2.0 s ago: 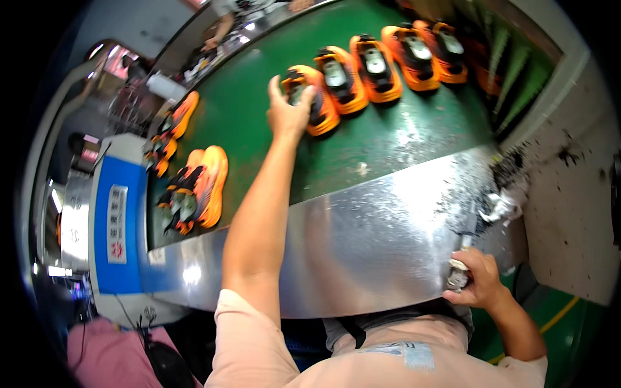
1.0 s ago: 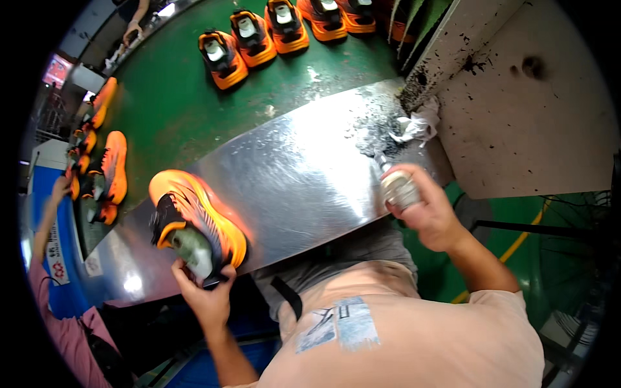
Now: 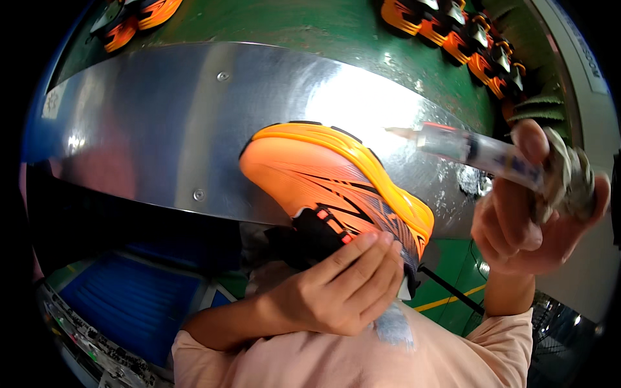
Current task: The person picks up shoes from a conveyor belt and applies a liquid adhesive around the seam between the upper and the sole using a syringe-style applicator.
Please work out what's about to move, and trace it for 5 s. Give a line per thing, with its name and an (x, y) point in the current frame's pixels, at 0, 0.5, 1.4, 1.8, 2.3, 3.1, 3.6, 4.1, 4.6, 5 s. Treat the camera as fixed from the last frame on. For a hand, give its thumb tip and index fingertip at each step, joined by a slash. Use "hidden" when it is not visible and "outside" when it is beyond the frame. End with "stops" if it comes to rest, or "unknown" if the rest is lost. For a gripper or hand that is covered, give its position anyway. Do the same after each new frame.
syringe with taped grip: (495, 160) (346, 104) (445, 233) (455, 258) (471, 245) (466, 259) (386, 159) (436, 236) (463, 251) (467, 256)
orange and black sneaker: (335, 194) (357, 195) (333, 203) (397, 221) (532, 229) (480, 238) (309, 222) (309, 230) (417, 227) (480, 206)
left hand: (380, 277)/(391, 265) (389, 291)/(391, 268) (374, 279)/(381, 270) (368, 268)/(380, 260) (405, 209)/(433, 169) (445, 187)/(433, 145) (303, 260)/(325, 267) (307, 287)/(318, 290) (286, 260)/(299, 266) (324, 236)/(334, 206)
right hand: (608, 178)/(525, 132) (457, 6)/(320, 80) (540, 259)/(451, 236) (524, 276)/(455, 259) (501, 266)/(449, 235) (495, 287)/(461, 252) (462, 93)/(385, 144) (567, 239)/(440, 238) (527, 266)/(476, 252) (517, 292)/(447, 252)

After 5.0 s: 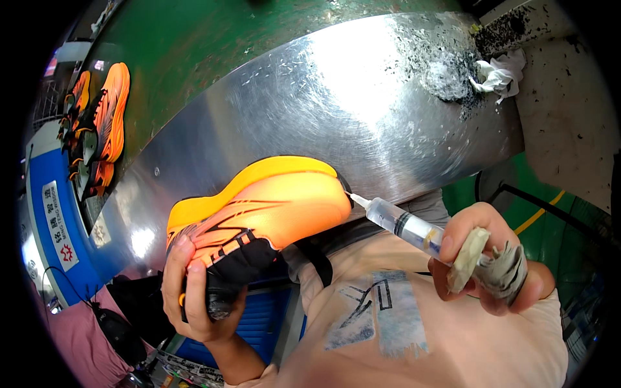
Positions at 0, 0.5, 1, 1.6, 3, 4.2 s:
syringe with taped grip: (437, 242) (404, 226) (460, 140) (454, 139) (474, 133) (176, 236)
orange and black sneaker: (252, 223) (242, 173) (169, 29) (111, 118) (103, 144) (103, 144)
orange and black sneaker: outside outside outside outside (305, 189) (336, 177)
left hand: (241, 267)/(195, 259) (205, 209)/(180, 145) (167, 42)/(136, 14) (96, 135)/(86, 143) (302, 278)/(301, 268) (315, 298)/(313, 282)
right hand: (550, 311)/(418, 231) (454, 348)/(393, 237) (440, 190)/(448, 121) (430, 190)/(445, 135) (599, 155)/(474, 126) (53, 312)/(180, 222)

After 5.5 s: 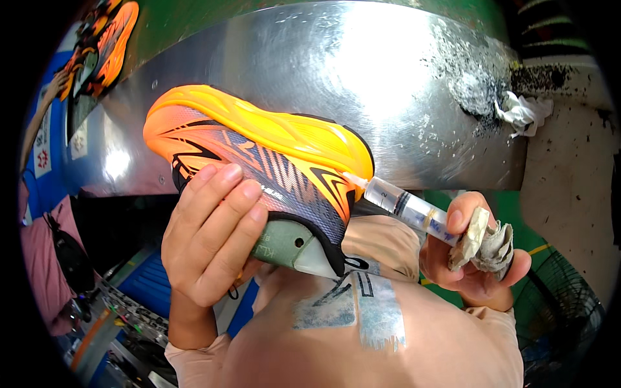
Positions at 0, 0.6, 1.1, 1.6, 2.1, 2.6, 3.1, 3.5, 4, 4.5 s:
syringe with taped grip: (432, 221) (466, 190) (462, 227) (417, 236) (295, 52) (172, 156) (367, 200) (436, 214) (420, 230) (391, 215)
orange and black sneaker: (262, 175) (305, 127) (305, 152) (315, 151) (237, 156) (152, 194) (185, 188) (227, 174) (244, 147) (246, 106)
left hand: (274, 245)/(259, 202) (317, 140)/(362, 55) (354, 93)/(324, 41) (349, 72)/(315, 49) (205, 164)/(200, 137) (195, 229)/(188, 230) (196, 223)/(181, 226) (203, 217)/(159, 204) (204, 186)/(161, 140) (193, 125)/(191, 50)
right hand: (553, 265)/(435, 219) (531, 237)/(429, 174) (512, 298)/(420, 189) (457, 289)/(404, 208) outside/(284, 36) (84, 50)/(210, 152) unknown

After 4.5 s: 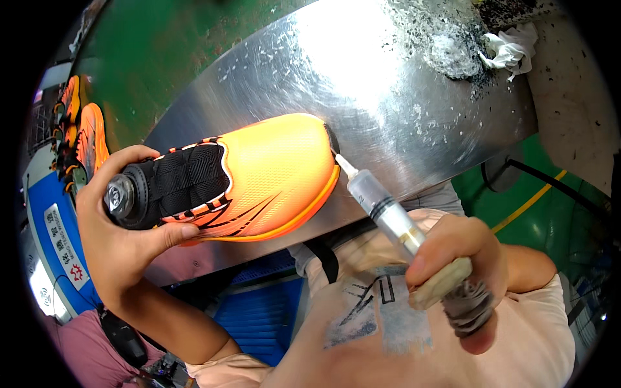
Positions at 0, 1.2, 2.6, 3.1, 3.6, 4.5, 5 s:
syringe with taped grip: (412, 242) (463, 117) (512, 74) (114, 239) (129, 233) (317, 258) (447, 249)
orange and black sneaker: (233, 181) (92, 151) (93, 171) stops
orange and black sneaker: outside outside (262, 147) (311, 180) (333, 164) (295, 194) (289, 210)
left hand: (194, 227)/(154, 159) (83, 169)/(73, 184) (258, 236)/(226, 190) (315, 307)/(314, 296) (326, 319)/(322, 298) (312, 305)/(311, 297) (293, 306)/(291, 288)
right hand: (474, 360)/(408, 274) (440, 166)/(451, 98) (549, 78)/(501, 61) unknown

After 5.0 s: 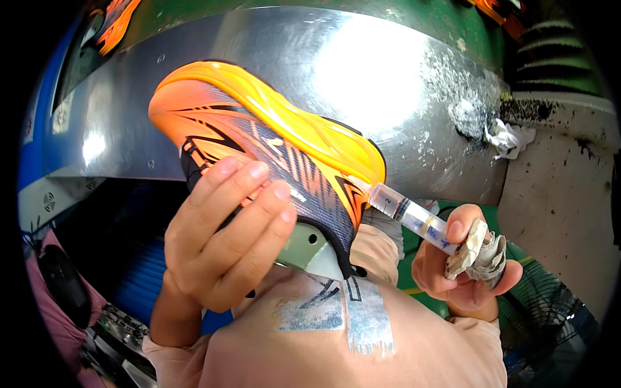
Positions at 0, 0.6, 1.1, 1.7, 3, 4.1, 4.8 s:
syringe with taped grip: (429, 227) (459, 201) (476, 209) (446, 233) (430, 222) (429, 206) (498, 155)
orange and black sneaker: (272, 160) (369, 128) (401, 162) (366, 171) (226, 177) (321, 102) outside
left hand: (270, 231)/(282, 207) (324, 144)/(349, 81) (401, 118)/(367, 93) (407, 101)/(375, 65) (201, 212)/(190, 215) (224, 127)/(230, 42) outside
right hand: (538, 274)/(436, 231) (518, 242)/(425, 187) (521, 258)/(443, 186) (504, 267)/(453, 223) (585, 285)/(439, 226) (474, 311)/(402, 209) (484, 222)/(482, 142)

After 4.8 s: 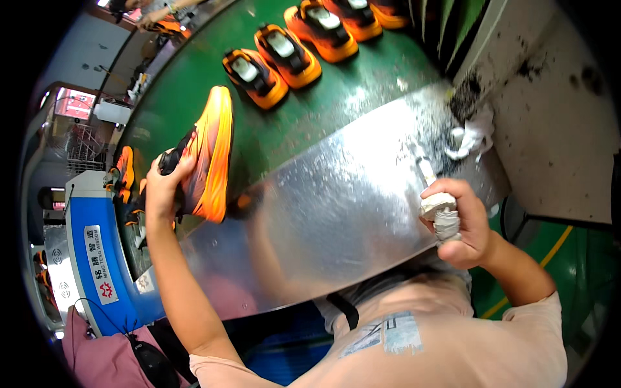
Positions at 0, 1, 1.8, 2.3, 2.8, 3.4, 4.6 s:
syringe with taped grip: (437, 199) (429, 209) (469, 184) (436, 221) (216, 270) (217, 281) (381, 297)
orange and black sneaker: (204, 155) (148, 222) stops
orange and black sneaker: (255, 79) (165, 196) (246, 255) (275, 297) (282, 284) (286, 280) (288, 303)
left hand: (196, 169)/(184, 150) (172, 193)/(160, 195) (239, 288)/(194, 224) (321, 321)/(320, 312) (331, 334)/(329, 322) (332, 334)/(329, 322) (319, 325)/(319, 318)
right hand: (441, 266)/(424, 194) (416, 236)/(420, 200) (488, 179)/(456, 178) (440, 242)/(433, 210) (161, 235)/(198, 262) (149, 263)/(209, 269) (474, 303)/(382, 301)

